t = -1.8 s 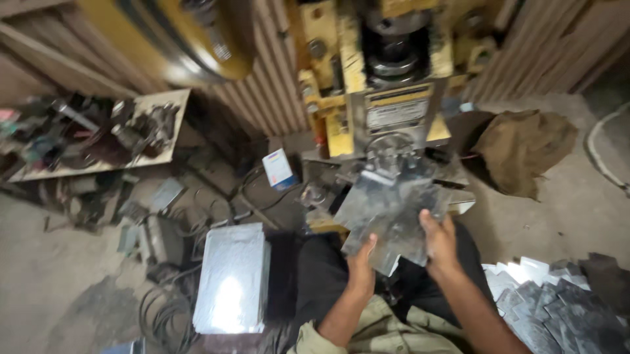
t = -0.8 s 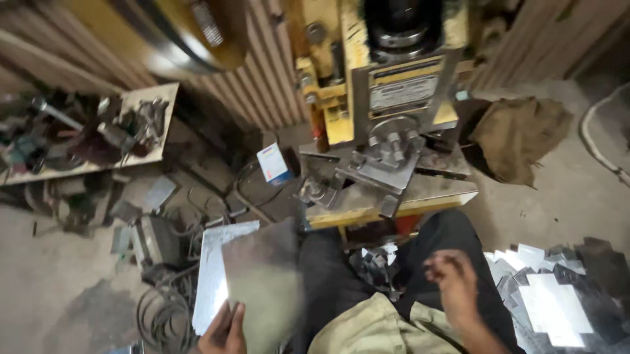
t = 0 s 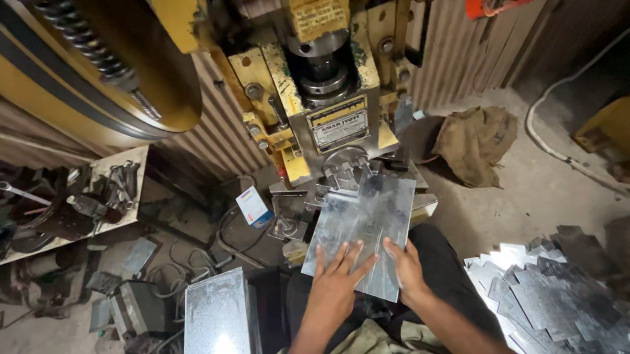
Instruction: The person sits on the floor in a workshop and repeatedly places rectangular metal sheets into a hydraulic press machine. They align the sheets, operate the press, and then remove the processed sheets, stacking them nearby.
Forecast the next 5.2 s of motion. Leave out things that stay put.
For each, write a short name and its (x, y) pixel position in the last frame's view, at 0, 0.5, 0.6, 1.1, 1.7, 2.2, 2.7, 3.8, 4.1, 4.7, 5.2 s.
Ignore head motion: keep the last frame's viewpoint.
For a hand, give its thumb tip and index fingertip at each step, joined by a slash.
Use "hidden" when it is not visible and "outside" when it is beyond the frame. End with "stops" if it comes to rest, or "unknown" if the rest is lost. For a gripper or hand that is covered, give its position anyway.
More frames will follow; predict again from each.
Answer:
galvanized metal sheet: (361, 236) (364, 268) (365, 271) (358, 241) (357, 288) (364, 233) (374, 262) (383, 242) (429, 258) (547, 300) (547, 300)
galvanized metal sheet: (217, 321) (217, 321) (217, 321) (217, 321) (217, 321) (217, 321) (217, 321) (217, 321) (204, 350) (257, 327) (369, 265)
left hand: (357, 284)/(372, 252) (347, 297)/(357, 275) (349, 307)/(341, 283) (362, 264)/(351, 249) (342, 346)/(367, 314) (385, 330)/(371, 273) (353, 306)/(359, 278) (320, 262)/(335, 253) (248, 308)/(212, 308) outside/(235, 344) (343, 275)/(327, 249)
right hand: (386, 238)/(382, 233) (407, 251)/(390, 249) (394, 273)/(387, 262) (390, 234)/(386, 225) (394, 275)/(402, 259) (382, 235)/(384, 221) (412, 257)/(394, 252) (422, 235)/(417, 233) (510, 256)/(506, 258) (394, 287)/(392, 279) (396, 280)/(400, 260)

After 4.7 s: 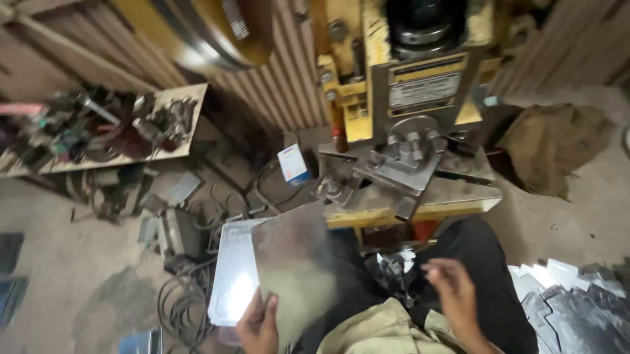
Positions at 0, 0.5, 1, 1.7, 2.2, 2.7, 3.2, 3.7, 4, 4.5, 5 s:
galvanized metal sheet: (294, 273) (428, 242) (422, 211) (407, 232) (406, 216) (426, 240) (428, 203) (394, 226) (407, 236) (414, 209) (511, 227)
left hand: (275, 300)/(268, 284) (393, 246)/(383, 216) (398, 241)/(420, 221) (398, 266)/(384, 243) (396, 241)/(379, 224) (400, 315)/(424, 283) (408, 236)/(426, 215) (371, 272)/(374, 265) (395, 280)/(385, 259) (401, 236)/(394, 224) (283, 225)/(268, 221)
right hand: (434, 272)/(433, 264) (440, 265)/(447, 247) (447, 223)/(442, 210) (439, 242)/(435, 233) (458, 227)/(470, 202) (443, 261)/(455, 245) (452, 201)/(452, 191) (429, 260)/(426, 250) (442, 242)/(438, 233) (447, 208)/(443, 200) (542, 241)/(536, 236)

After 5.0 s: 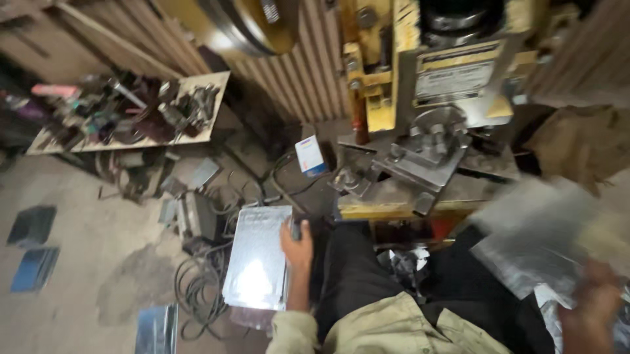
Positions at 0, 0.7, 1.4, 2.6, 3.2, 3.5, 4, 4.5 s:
galvanized metal sheet: (546, 241) outside stops
galvanized metal sheet: (258, 256) (269, 267) (446, 233) (431, 237) (432, 241) (453, 240) (447, 209) (446, 239)
left hand: (306, 222)/(292, 217) (286, 299)/(279, 283) (400, 236)/(391, 214) (425, 280)/(412, 251) (425, 279)/(414, 246) (403, 301)/(430, 287) (427, 245)/(446, 224) (399, 275)/(403, 259)
right hand: (580, 258)/(575, 253) (457, 274)/(455, 271) (464, 254)/(469, 239) (470, 249)/(468, 236) (483, 240)/(495, 218) (466, 273)/(480, 260) (463, 217)/(465, 206) (468, 259)/(457, 251)

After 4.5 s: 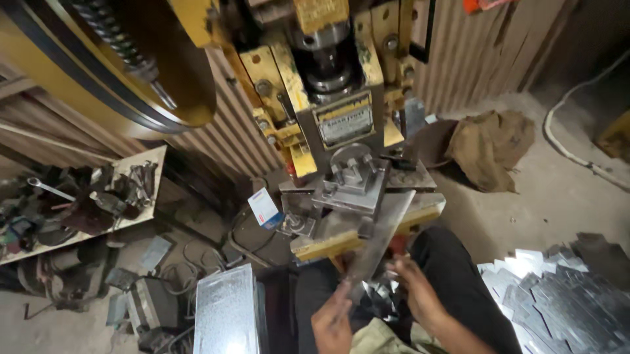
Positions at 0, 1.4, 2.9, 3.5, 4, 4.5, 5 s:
galvanized metal sheet: (376, 251) hidden (571, 302) stops
galvanized metal sheet: (225, 318) (221, 341) (366, 225) (361, 253) (364, 229) (382, 259) (368, 220)
left hand: (345, 298)/(344, 281) (262, 325)/(227, 323) (358, 255)/(371, 231) (367, 296)/(352, 273) (367, 252)/(356, 239) (333, 326)/(361, 316) (363, 258)/(376, 234)
right hand: (403, 263)/(394, 257) (516, 267)/(516, 264) (394, 228)/(394, 216) (397, 271)/(392, 261) (406, 232)/(426, 210) (405, 280)/(415, 263) (389, 222)/(392, 211)

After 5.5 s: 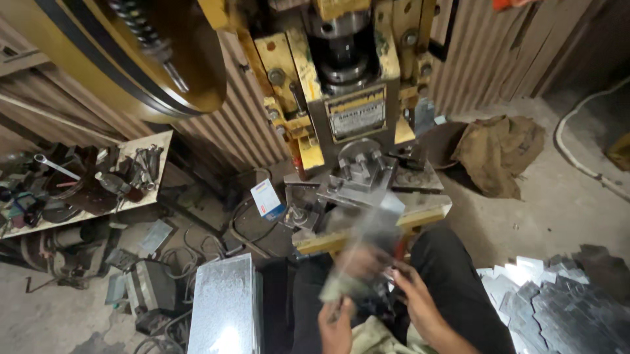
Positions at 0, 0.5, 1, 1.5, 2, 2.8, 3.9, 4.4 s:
galvanized metal sheet: (362, 251) (372, 219) (407, 234) hidden hidden (554, 342) stops
galvanized metal sheet: (222, 309) (222, 309) (222, 309) (218, 330) (290, 293) (376, 230) (364, 239) (392, 262)
left hand: (349, 293)/(344, 277) (358, 245)/(352, 234) (319, 258)/(343, 250) (261, 324)/(235, 313) (262, 319)/(255, 307) (375, 288)/(382, 248) (369, 265)/(354, 249) (356, 343)/(383, 320)
right hand: (400, 273)/(394, 266) (400, 228)/(394, 224) (445, 240)/(438, 238) (486, 264)/(480, 264) (403, 292)/(398, 281) (406, 234)/(402, 227) (421, 236)/(415, 227) (416, 283)/(433, 267)

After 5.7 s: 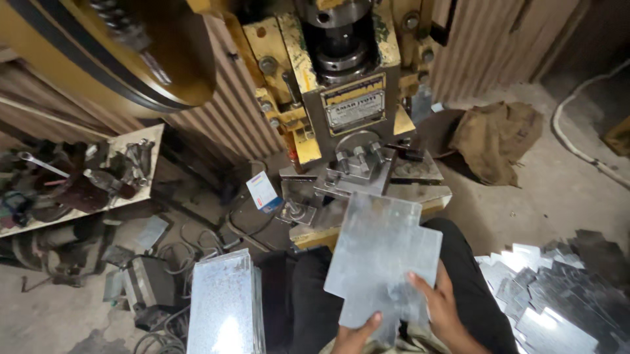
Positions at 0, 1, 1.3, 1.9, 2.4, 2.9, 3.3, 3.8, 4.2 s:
galvanized metal sheet: (384, 265) hidden hidden (566, 319) stops
galvanized metal sheet: (222, 306) (222, 306) (213, 336) (349, 278) (367, 233) (388, 274) (369, 257) (369, 229) (391, 254)
left hand: (374, 310)/(364, 289) (251, 282)/(230, 278) (254, 334)/(236, 315) (311, 289)/(307, 271) (378, 308)/(372, 252) (357, 313)/(364, 287) (372, 297)/(359, 273) (369, 259)/(358, 242) (341, 330)/(374, 309)
right hand: (411, 274)/(418, 252) (506, 253)/(506, 254) (486, 260)/(488, 265) (401, 302)/(394, 276) (394, 242)/(394, 231) (415, 263)/(399, 258) (408, 256)/(409, 242) (411, 233)/(432, 205) (405, 282)/(414, 267)

